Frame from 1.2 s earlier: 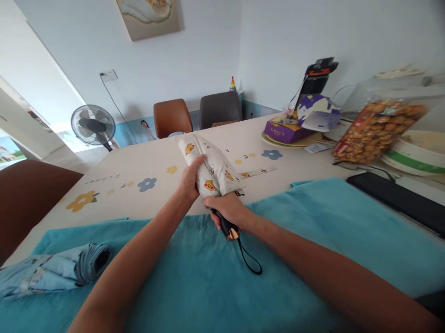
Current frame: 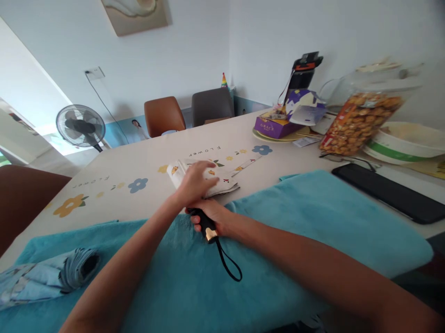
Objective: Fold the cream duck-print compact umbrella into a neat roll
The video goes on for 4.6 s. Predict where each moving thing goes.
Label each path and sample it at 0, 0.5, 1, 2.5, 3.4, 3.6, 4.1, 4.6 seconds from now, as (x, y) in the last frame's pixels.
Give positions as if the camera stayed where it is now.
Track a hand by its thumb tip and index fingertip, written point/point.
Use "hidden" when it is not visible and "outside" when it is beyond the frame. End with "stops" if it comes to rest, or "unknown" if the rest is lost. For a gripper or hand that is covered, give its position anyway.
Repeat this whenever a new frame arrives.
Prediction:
cream duck-print compact umbrella: (193, 188) (191, 190) (192, 185) (205, 173) (195, 170) (193, 169) (202, 172) (207, 182)
left hand: (213, 177)/(212, 167) (212, 180)/(211, 183) (171, 153)/(172, 139) (182, 160)/(185, 154) (181, 145)/(188, 144) (178, 145)/(185, 141) (181, 147)/(168, 135) (217, 180)/(214, 162)
right hand: (185, 204)/(188, 206) (183, 204)/(186, 206) (183, 206)/(187, 210) (197, 187)/(204, 196) (188, 206)/(198, 214) (185, 203)/(192, 212) (191, 194)/(196, 199) unknown

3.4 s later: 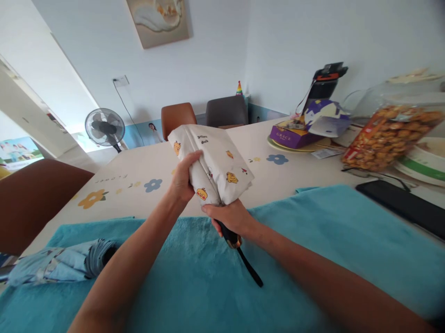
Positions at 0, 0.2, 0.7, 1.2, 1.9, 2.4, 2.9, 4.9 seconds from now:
cream duck-print compact umbrella: (212, 176) (210, 174) (218, 178) (222, 188) (222, 192) (222, 189) (216, 188) (210, 188)
left hand: (201, 151)/(206, 151) (199, 151)/(204, 148) (199, 153)/(187, 141) (232, 187)/(230, 169) (227, 182)/(230, 180) (203, 176)/(200, 177) (178, 193)/(176, 194) unknown
right hand: (202, 209)/(213, 219) (200, 207)/(207, 216) (207, 199)/(210, 204) unknown

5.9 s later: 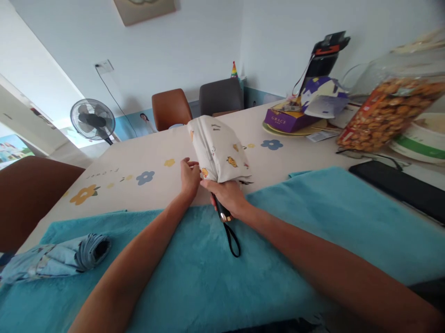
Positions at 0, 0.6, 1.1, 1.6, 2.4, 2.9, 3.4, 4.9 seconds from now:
cream duck-print compact umbrella: (216, 165) (216, 176) (217, 179) (214, 173) (214, 172) (210, 172) (205, 168) (202, 187)
left hand: (196, 164)/(191, 157) (230, 180)/(232, 169) (201, 156)/(204, 154) (169, 161)/(165, 161) (172, 179)/(180, 183) (212, 158)/(204, 139) (191, 142)/(192, 142) unknown
right hand: (202, 183)/(210, 193) (206, 186)/(206, 191) (198, 193)/(204, 196) (200, 190)/(206, 195) (206, 177)/(211, 185) (198, 194)/(207, 203) (196, 202)/(198, 196) (192, 201)/(194, 206)

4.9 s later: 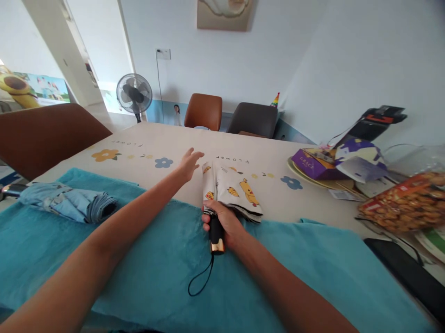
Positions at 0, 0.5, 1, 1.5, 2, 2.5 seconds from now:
cream duck-print compact umbrella: (218, 194) (221, 197) (222, 195) (215, 192) (219, 185) (226, 187)
right hand: (203, 202)/(204, 208) (205, 199)/(206, 203) (202, 201)/(204, 207) (211, 189)/(206, 203) (213, 194)/(215, 201) (216, 193)/(218, 202)

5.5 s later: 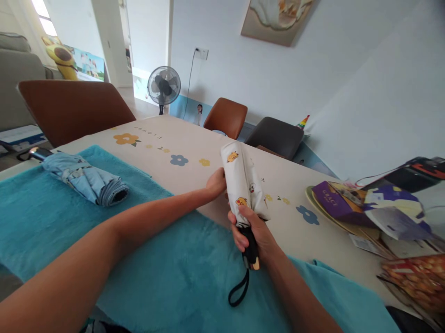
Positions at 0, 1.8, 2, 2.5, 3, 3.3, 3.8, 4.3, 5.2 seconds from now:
cream duck-print compact umbrella: (242, 192) (247, 206) (248, 209) (240, 199) (241, 200) (243, 200) (253, 204) stops
left hand: (230, 171)/(230, 172) (253, 203)/(261, 201) (246, 187)/(255, 184) (209, 173)/(206, 174) (206, 180)/(205, 165) (204, 186)/(207, 178) (240, 193)/(242, 185) (257, 187)/(256, 189) (240, 154)/(238, 145)
right hand: (238, 204)/(231, 220) (226, 210)/(230, 214) (226, 210)/(229, 213) (238, 198)/(232, 208) (232, 206)/(233, 213) (234, 205)/(235, 213) (233, 206)/(233, 214) (227, 208)/(228, 219) (229, 205)/(228, 213)

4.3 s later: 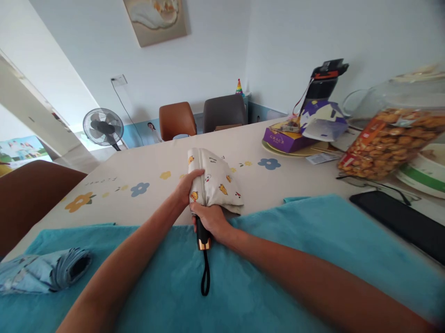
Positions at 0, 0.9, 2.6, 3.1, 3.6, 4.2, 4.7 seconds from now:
left hand: (205, 172)/(209, 174) (173, 156)/(169, 148) unknown
right hand: (191, 206)/(192, 217) (188, 203)/(190, 211) (203, 188)/(192, 207) (193, 197)/(195, 206) (192, 200)/(195, 206) (194, 197)/(197, 205) (193, 202)/(195, 209)

